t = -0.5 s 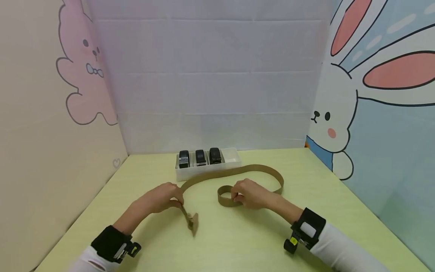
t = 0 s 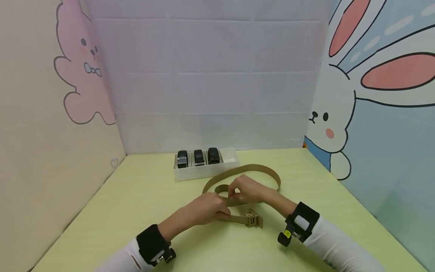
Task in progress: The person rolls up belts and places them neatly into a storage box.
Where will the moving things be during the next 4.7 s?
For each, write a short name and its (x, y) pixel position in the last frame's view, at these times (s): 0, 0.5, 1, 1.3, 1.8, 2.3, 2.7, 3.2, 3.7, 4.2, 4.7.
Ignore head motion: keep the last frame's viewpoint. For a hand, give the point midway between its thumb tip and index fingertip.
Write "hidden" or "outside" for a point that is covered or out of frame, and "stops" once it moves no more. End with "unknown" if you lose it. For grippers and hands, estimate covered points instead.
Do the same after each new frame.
tan canvas belt: (235, 171) (235, 171) (237, 171) (237, 170) (229, 215) (224, 213) (225, 216) (228, 216) (229, 217) (228, 217) (225, 220)
left hand: (224, 220) (223, 200) (227, 203) (221, 206) (212, 209) (212, 213) (213, 214) (216, 217) stops
right hand: (230, 200) (230, 200) (229, 201) (229, 207) (252, 210) (279, 183) (279, 185) (267, 193) (241, 185) (231, 207) (240, 217)

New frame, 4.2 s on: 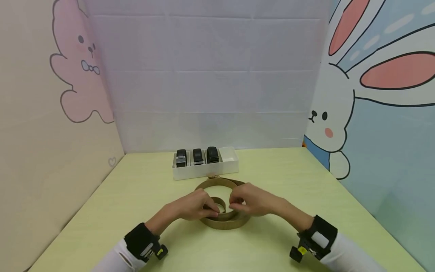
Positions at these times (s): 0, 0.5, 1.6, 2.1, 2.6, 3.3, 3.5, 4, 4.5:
tan canvas belt: (227, 217) (224, 219) (223, 218) (224, 216) (225, 218) (222, 220) (217, 220) (217, 217) (218, 215)
left hand: (218, 217) (218, 216) (218, 215) (217, 214) (217, 214) (217, 210) (216, 190) (216, 185) (199, 186)
right hand: (230, 207) (239, 216) (236, 215) (260, 197) (247, 203) (221, 214) (221, 214) (222, 214) (226, 212)

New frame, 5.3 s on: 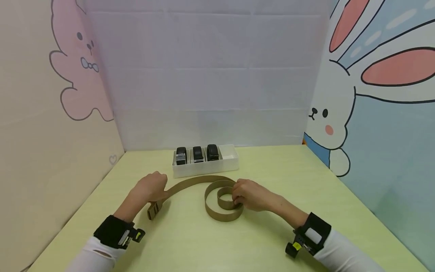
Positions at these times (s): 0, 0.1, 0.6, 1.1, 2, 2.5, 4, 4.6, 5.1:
tan canvas belt: (226, 205) (226, 204) (227, 216) (222, 181) (225, 205) (221, 208) (220, 212) (223, 209) (225, 199)
left hand: (166, 194) (175, 189) (227, 206) (225, 203) (220, 203) (220, 206) (206, 187) (199, 197) (213, 213)
right hand: (235, 203) (234, 203) (232, 202) (227, 212) (252, 192) (228, 206) (228, 210) (231, 207) (232, 199)

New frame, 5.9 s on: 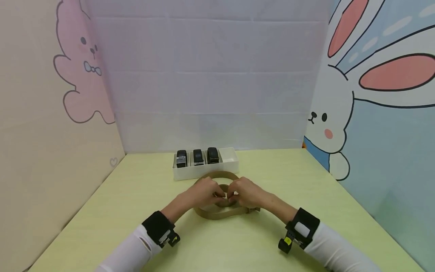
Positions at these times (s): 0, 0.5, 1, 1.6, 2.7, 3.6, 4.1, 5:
tan canvas belt: (224, 202) (219, 215) (224, 204) (225, 208) (225, 211) (227, 212) (222, 216) (226, 215)
left hand: (224, 201) (223, 202) (217, 204) (217, 205) (218, 207) (223, 213) stops
right hand: (227, 200) (224, 205) (238, 209) (252, 193) (252, 200) (243, 193) (228, 219) (246, 201)

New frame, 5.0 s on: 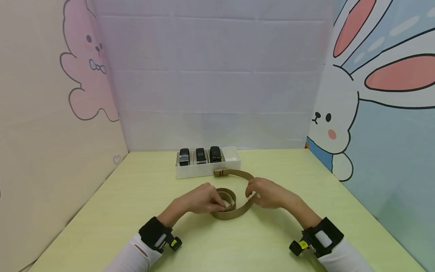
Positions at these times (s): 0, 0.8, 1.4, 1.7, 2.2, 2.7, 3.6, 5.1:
left hand: (224, 211) (224, 210) (223, 211) (224, 212) (224, 213) (226, 215) (228, 213) (206, 196)
right hand: (248, 200) (246, 206) (254, 200) (254, 195) (266, 191) (243, 191) (229, 215) (236, 212)

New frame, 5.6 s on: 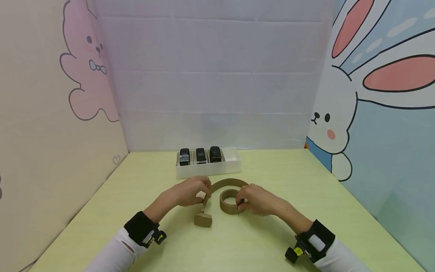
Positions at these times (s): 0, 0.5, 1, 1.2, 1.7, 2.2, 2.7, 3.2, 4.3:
left hand: (205, 200) (211, 215) (229, 220) (231, 211) (224, 202) (207, 206) (225, 211) (226, 207) (222, 207)
right hand: (238, 209) (239, 206) (237, 205) (237, 205) (232, 207) (233, 206) (235, 204) (233, 205) (231, 219)

